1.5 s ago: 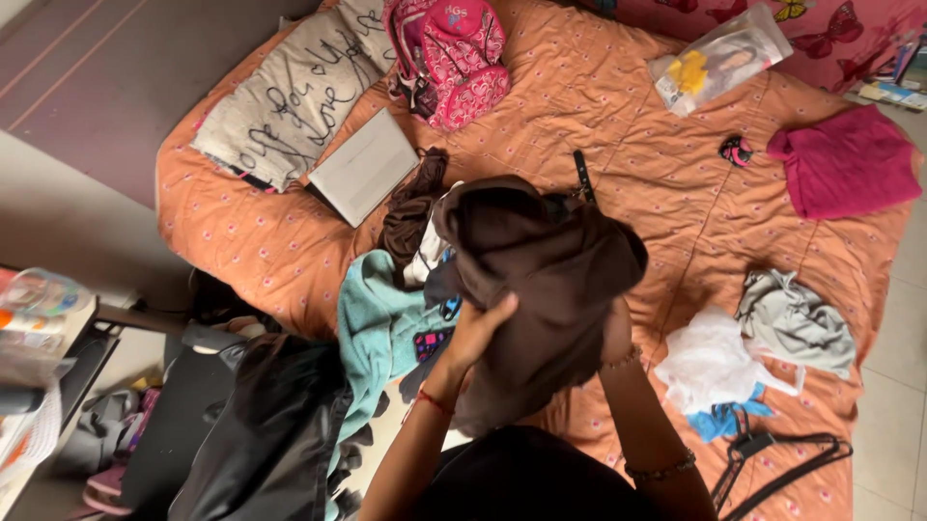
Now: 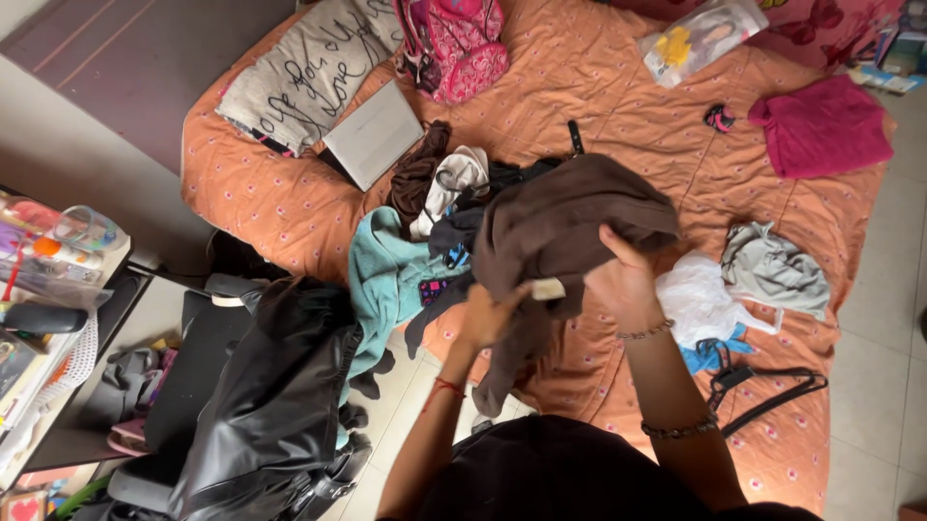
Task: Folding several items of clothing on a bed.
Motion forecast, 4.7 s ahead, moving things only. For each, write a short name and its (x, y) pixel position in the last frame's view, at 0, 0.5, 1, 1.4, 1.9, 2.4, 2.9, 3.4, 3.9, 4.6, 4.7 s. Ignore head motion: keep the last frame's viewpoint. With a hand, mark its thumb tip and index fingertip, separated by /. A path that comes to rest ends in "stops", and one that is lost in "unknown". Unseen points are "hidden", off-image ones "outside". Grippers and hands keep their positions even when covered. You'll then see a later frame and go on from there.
dark brown zip-up jacket: (558, 246) (522, 261) (552, 261) (527, 280) (514, 314) (488, 312) (494, 320) (559, 302) (533, 358) (528, 344) (532, 340)
left hand: (531, 298)/(526, 273) (510, 217)/(519, 199) (468, 235)/(466, 221) (452, 238)/(431, 227) (467, 260)/(446, 241) (498, 303)/(480, 278) (444, 298)/(425, 265) (585, 346)/(540, 278) (510, 300)/(522, 302) (492, 291)/(479, 302) (482, 286)/(478, 305)
right hand: (609, 221)/(589, 202) (590, 289)/(595, 246) (626, 207)/(640, 199) (534, 376)/(518, 342) (567, 280)/(580, 255) (530, 313)/(522, 295) (533, 310)/(524, 301) (548, 295)/(545, 292) (550, 325)/(549, 324) (540, 300)/(549, 310) (563, 287)/(556, 297)

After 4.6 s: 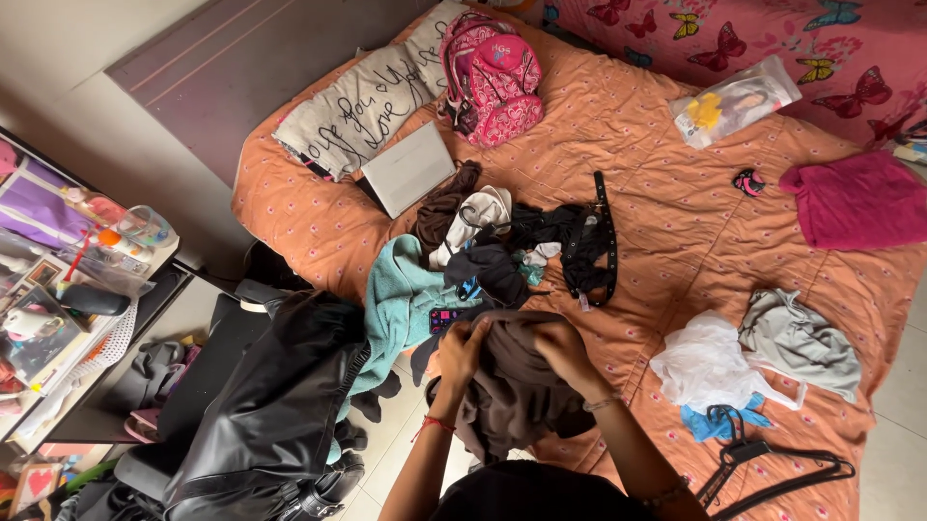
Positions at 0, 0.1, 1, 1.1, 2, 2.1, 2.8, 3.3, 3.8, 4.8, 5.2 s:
dark brown zip-up jacket: (514, 379) (518, 375) (511, 394) (511, 391) (520, 353) (522, 342) (511, 389) (510, 385) (519, 381) (516, 344) (543, 302)
left hand: (486, 321)/(474, 331) (478, 316)/(473, 335) (510, 327)/(513, 345) (516, 329)/(513, 344) (508, 349)/(489, 321) (484, 347)/(466, 325) (516, 333)/(524, 343) (516, 331)/(527, 331) (535, 371)/(524, 325) (496, 270)/(487, 243) (482, 263)/(476, 221)
right hand: (532, 339)/(541, 350) (553, 327)/(546, 336) (528, 379)/(529, 383) (526, 374)/(526, 374) (581, 295)/(576, 297) (640, 274)/(630, 279) (524, 346)/(530, 347) (525, 355)/(532, 356) (536, 349)/(528, 334) (501, 378)/(532, 316) (590, 292)/(579, 274)

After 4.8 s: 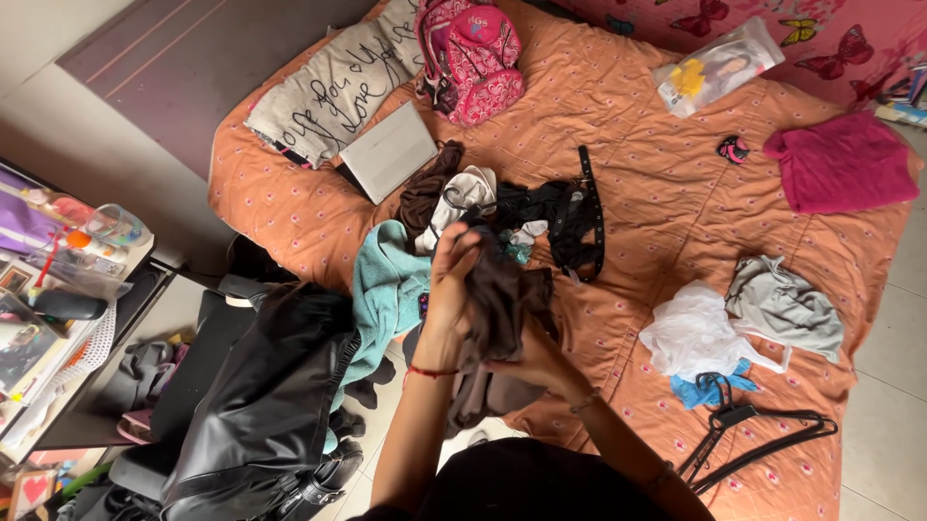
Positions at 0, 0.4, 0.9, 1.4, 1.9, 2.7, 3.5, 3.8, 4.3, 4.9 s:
dark brown zip-up jacket: (500, 326) (526, 282) (533, 282) (524, 256) (539, 308) (511, 294) (531, 312) (528, 328) (527, 335) (526, 341)
left hand: (475, 253)/(464, 226) (459, 246)/(450, 205) (490, 249)/(496, 244) (479, 222)/(499, 226) (495, 279)/(499, 257) (488, 237)/(503, 243) (516, 307)/(500, 257) (512, 290)/(498, 277) (509, 307)/(511, 289) (534, 304)/(535, 288)
right hand: (487, 360)/(514, 297) (572, 269)/(561, 252) (577, 264)/(574, 242) (527, 312)/(538, 324) (610, 235)/(588, 245) (494, 359)/(525, 300) (560, 281)/(566, 265) (548, 301)/(555, 277) (544, 290)/(544, 273) (542, 299)/(550, 289)

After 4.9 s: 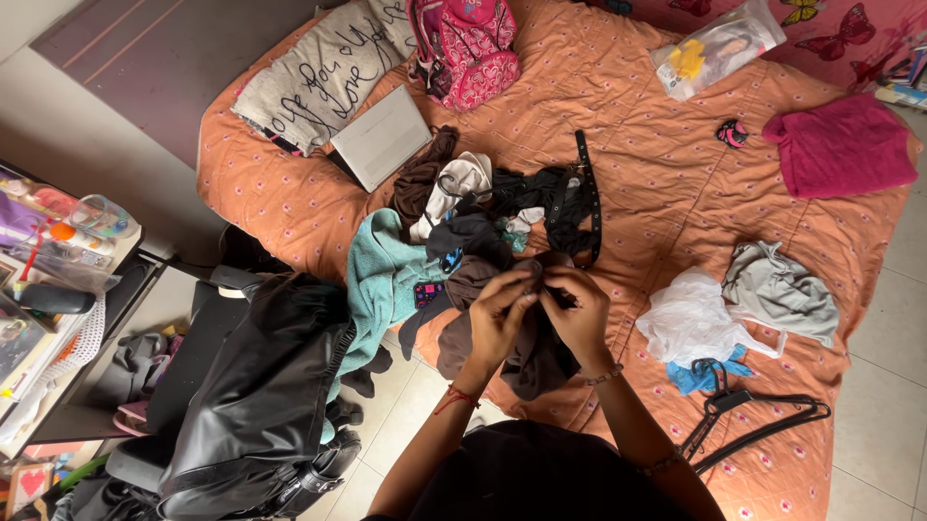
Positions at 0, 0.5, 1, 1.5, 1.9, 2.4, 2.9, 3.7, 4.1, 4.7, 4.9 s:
dark brown zip-up jacket: (524, 333) (521, 334) (516, 333) (516, 335) (515, 338) (515, 340) (512, 344) (508, 344) (495, 344) stops
left hand: (533, 295)/(533, 279) (510, 281)/(505, 282) (516, 292)/(520, 284) (511, 297)/(522, 289) (513, 300)/(519, 294) (523, 316)/(528, 311) (523, 318)/(524, 311) (513, 343)/(521, 344) (520, 386)/(517, 383) (529, 367)/(518, 367) (529, 403)/(520, 396)
right hand: (541, 288)/(549, 279) (548, 292)/(555, 291) (541, 298)/(546, 292) (535, 304)/(539, 297) (532, 310)/(534, 300) (538, 300)/(542, 298) (535, 301)/(540, 302) (535, 294)/(541, 296) (531, 294)/(531, 296) (533, 310)/(533, 312) (537, 297)/(535, 298)

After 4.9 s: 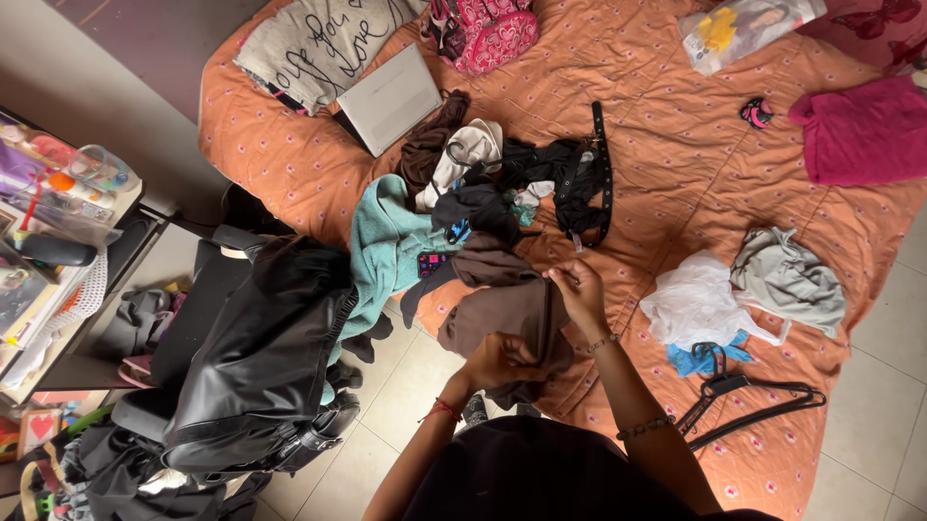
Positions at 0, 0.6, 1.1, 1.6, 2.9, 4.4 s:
dark brown zip-up jacket: (504, 316) (504, 318) (516, 316) (513, 298) (541, 281) (566, 244)
left hand: (538, 375)/(529, 368) (544, 313)/(539, 304) (543, 314)/(520, 292) (534, 324)/(527, 310) (500, 223)/(526, 211) (483, 203)/(474, 172)
right hand: (552, 269)/(550, 270) (554, 274)/(552, 275) (543, 282)/(542, 279) (537, 299)/(545, 263) (634, 229)/(593, 219) (647, 229)/(668, 240)

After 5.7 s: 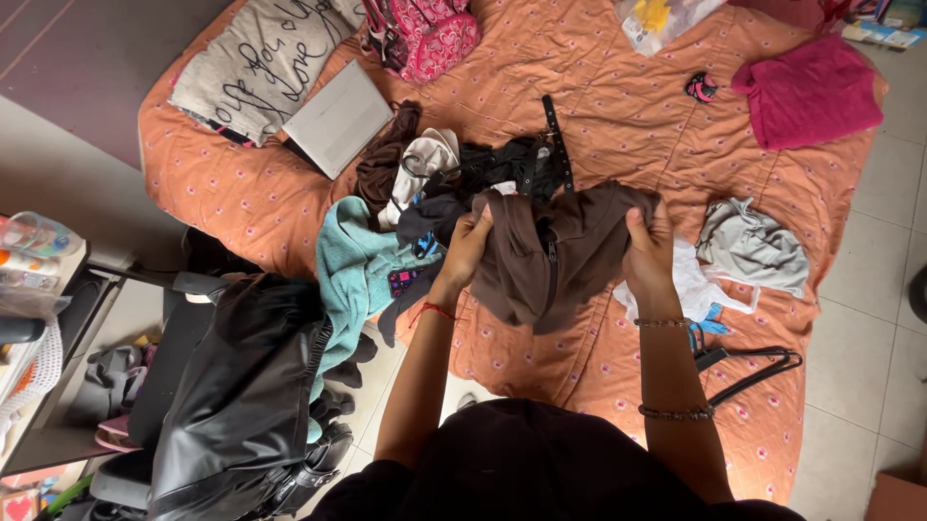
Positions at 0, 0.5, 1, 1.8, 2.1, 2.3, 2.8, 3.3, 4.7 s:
dark brown zip-up jacket: (553, 253) (542, 291) (532, 327) (535, 329) (533, 335) (533, 326) (532, 324) (531, 326) (535, 340)
left hand: (489, 208)/(504, 224) (504, 271)/(517, 273) (487, 303)/(491, 329) (489, 293)/(504, 298) (491, 325)/(476, 312) (494, 347)/(481, 336) (483, 330)/(488, 329) (498, 336)/(490, 334) (468, 359)/(472, 354)
right hand: (633, 208)/(642, 182) (599, 273)/(599, 258) (581, 303)/(579, 301) (583, 310)/(570, 316) (578, 324)/(603, 327) (567, 338)/(597, 345) (569, 354)/(574, 357) (552, 355)/(571, 360) (608, 361)/(624, 376)

